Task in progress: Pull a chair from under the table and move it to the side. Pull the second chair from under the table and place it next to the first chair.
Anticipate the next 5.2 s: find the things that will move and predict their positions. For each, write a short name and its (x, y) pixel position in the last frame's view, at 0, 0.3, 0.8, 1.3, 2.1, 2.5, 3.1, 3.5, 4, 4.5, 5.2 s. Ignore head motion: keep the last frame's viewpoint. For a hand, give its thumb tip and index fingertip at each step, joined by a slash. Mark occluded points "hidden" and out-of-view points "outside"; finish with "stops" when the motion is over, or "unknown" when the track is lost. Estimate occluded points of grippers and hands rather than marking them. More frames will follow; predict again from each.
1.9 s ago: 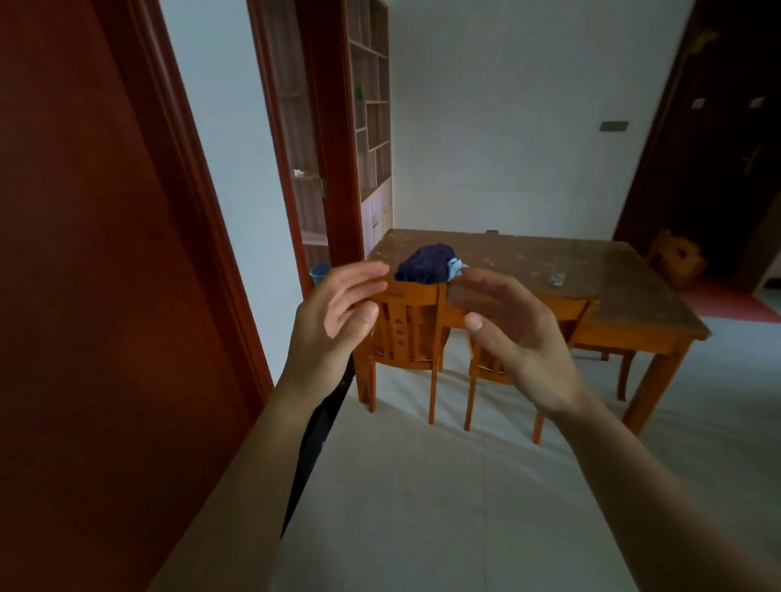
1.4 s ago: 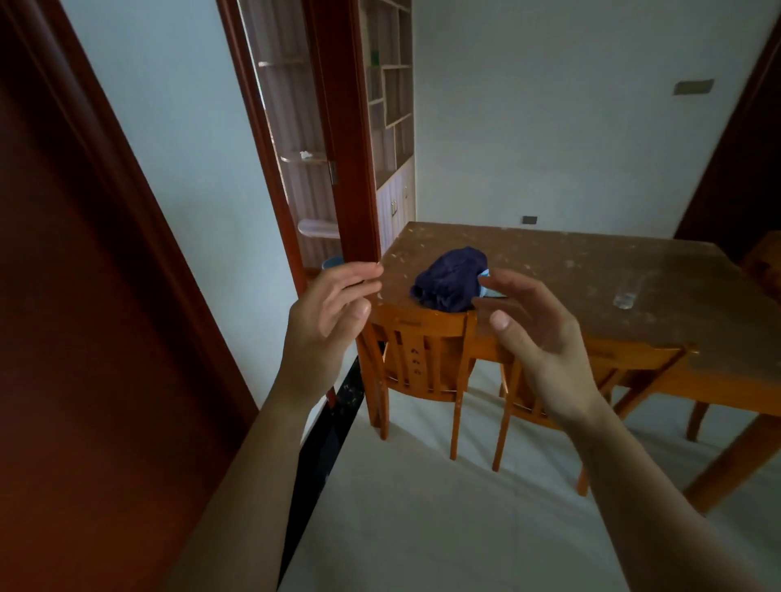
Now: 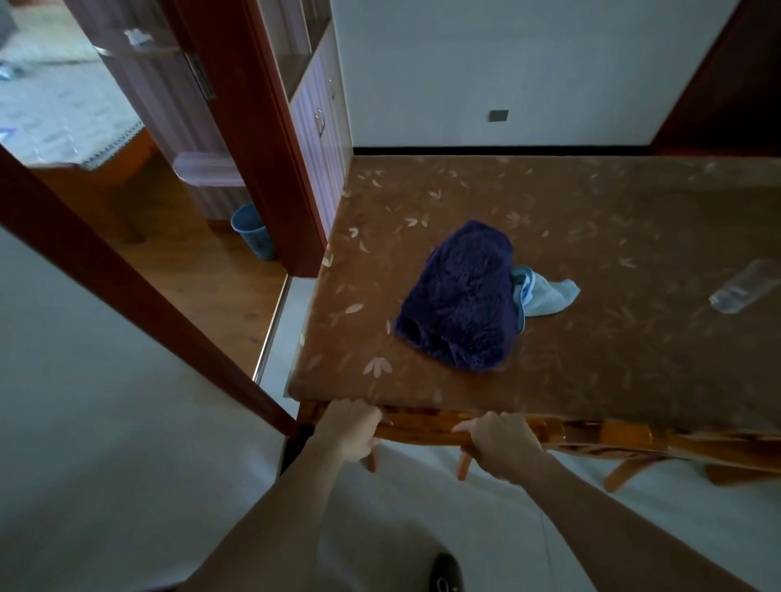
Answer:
wooden dining chair: (420, 430) (423, 466) (420, 567) outside outside outside outside stops
left hand: (383, 434)/(380, 422) (384, 463)/(386, 445) outside outside outside outside unknown
right hand: (460, 439)/(451, 426) (471, 470)/(474, 468) outside outside outside unknown

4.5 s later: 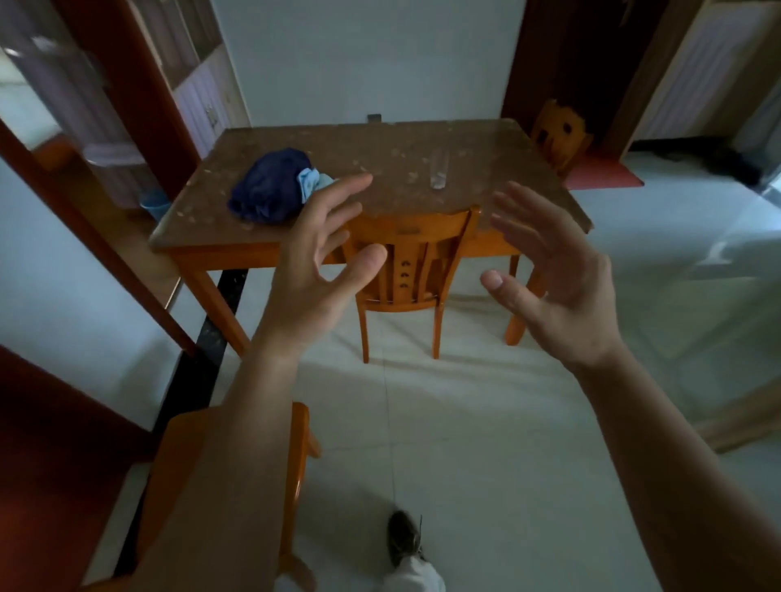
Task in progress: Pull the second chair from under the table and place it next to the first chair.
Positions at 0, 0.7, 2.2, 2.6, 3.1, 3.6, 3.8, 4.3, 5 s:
wooden dining chair: (403, 271) (403, 271) (410, 292) (415, 320) (420, 392) (406, 448) (403, 464) (417, 482) (413, 479)
left hand: (385, 241)/(367, 182) (429, 161)/(403, 141) (397, 226)/(397, 225) (409, 272)/(407, 271) (420, 384)/(417, 374) (401, 513)/(393, 502) (400, 558)/(389, 547) outside outside
right hand: (479, 266)/(507, 190) (445, 162)/(457, 128) (437, 227)/(436, 227) (452, 271)/(451, 270) (475, 380)/(474, 377) (471, 504)/(464, 492) (471, 542)/(466, 529) outside/(489, 573) (522, 591)/(512, 552)

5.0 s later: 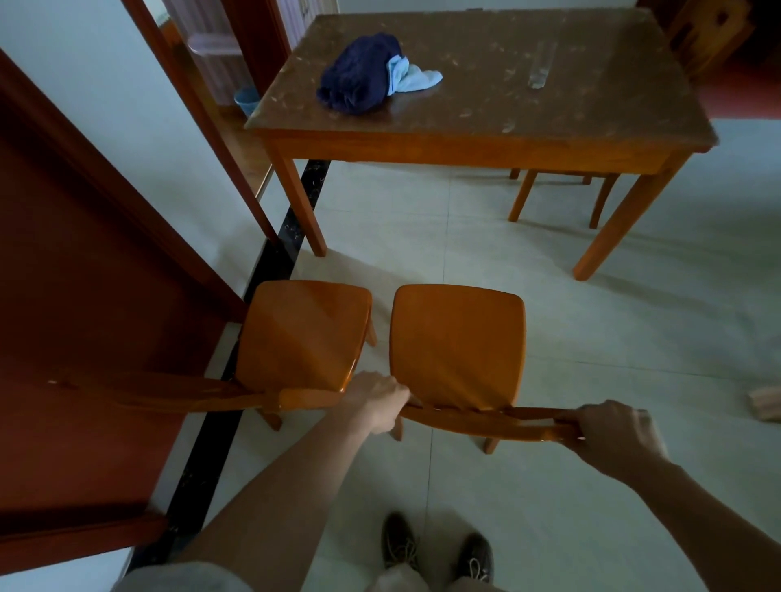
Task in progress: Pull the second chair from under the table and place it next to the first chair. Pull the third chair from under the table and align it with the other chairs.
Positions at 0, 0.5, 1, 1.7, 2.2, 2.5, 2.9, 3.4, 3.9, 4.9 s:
wooden dining chair: (456, 366) (431, 365) (428, 367) (487, 323) stops
left hand: (391, 407)/(393, 403) (354, 411)/(356, 402) (349, 411)/(348, 402) outside unknown
right hand: (544, 427)/(541, 404) (499, 425)/(501, 403) (483, 437)/(496, 416) outside unknown

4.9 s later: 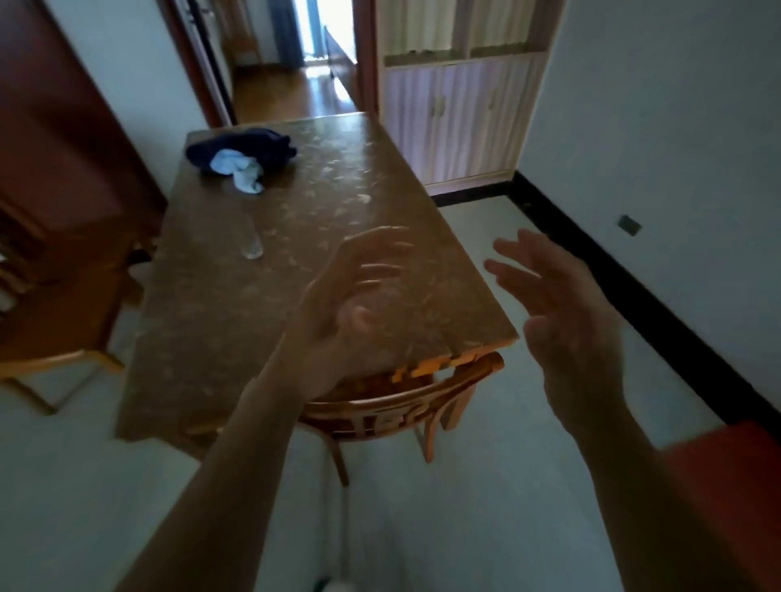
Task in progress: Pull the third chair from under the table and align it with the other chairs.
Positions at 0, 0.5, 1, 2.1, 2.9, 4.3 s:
wooden dining chair: (384, 409) (391, 417) (388, 421) (378, 528) (376, 583) outside
left hand: (395, 287)/(404, 230) (383, 435)/(384, 399) (369, 413)/(374, 412) outside outside outside
right hand: (540, 300)/(517, 232) (432, 419)/(417, 370) (431, 389)/(415, 386) outside outside outside

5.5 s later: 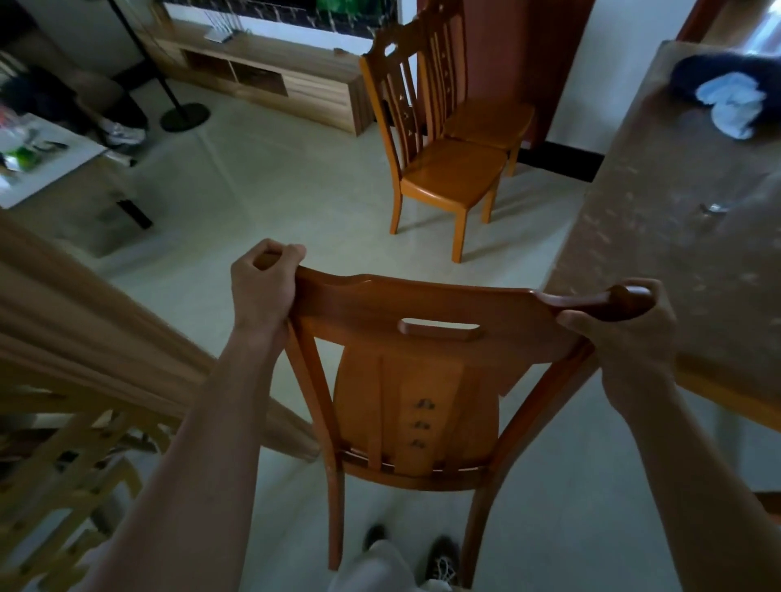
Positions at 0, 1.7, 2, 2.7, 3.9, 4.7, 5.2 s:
wooden dining chair: (417, 409) (418, 141) (395, 102) (384, 86) (364, 100) (339, 93) (344, 97)
left hand: (302, 244)/(301, 263) (397, 49)/(395, 48) (408, 44)/(401, 42) (447, 40)/(437, 35) (436, 59)/(427, 54) (327, 86)/(334, 95) (326, 91)/(333, 100)

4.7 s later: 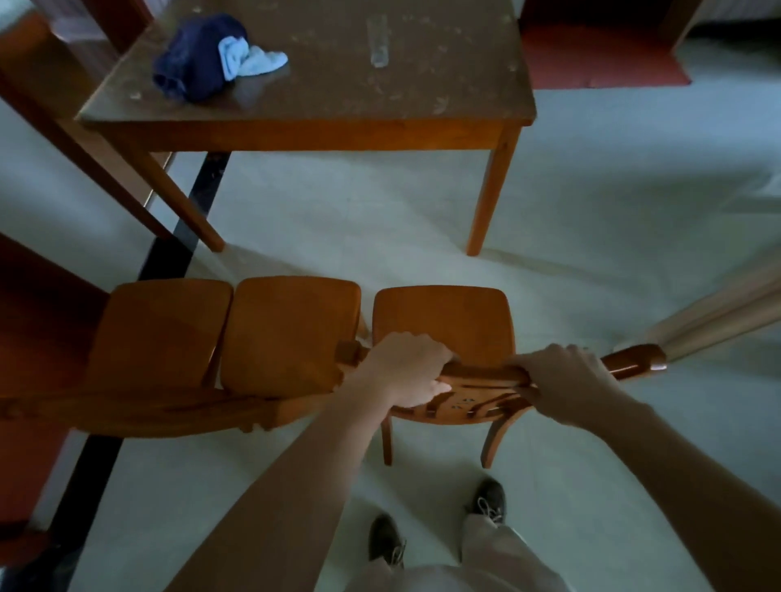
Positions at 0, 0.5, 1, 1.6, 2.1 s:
wooden dining chair: (444, 360) (414, 377) (412, 385) (403, 375) (395, 377)
left hand: (458, 376)/(461, 358) (427, 417)/(430, 397) (416, 425)/(423, 405) (402, 432)/(410, 411) (390, 434)/(400, 416)
right hand: (502, 379)/(494, 364) (470, 418)/(468, 410) (462, 430)/(462, 420) (450, 440)/(444, 426) (441, 461)/(438, 443)

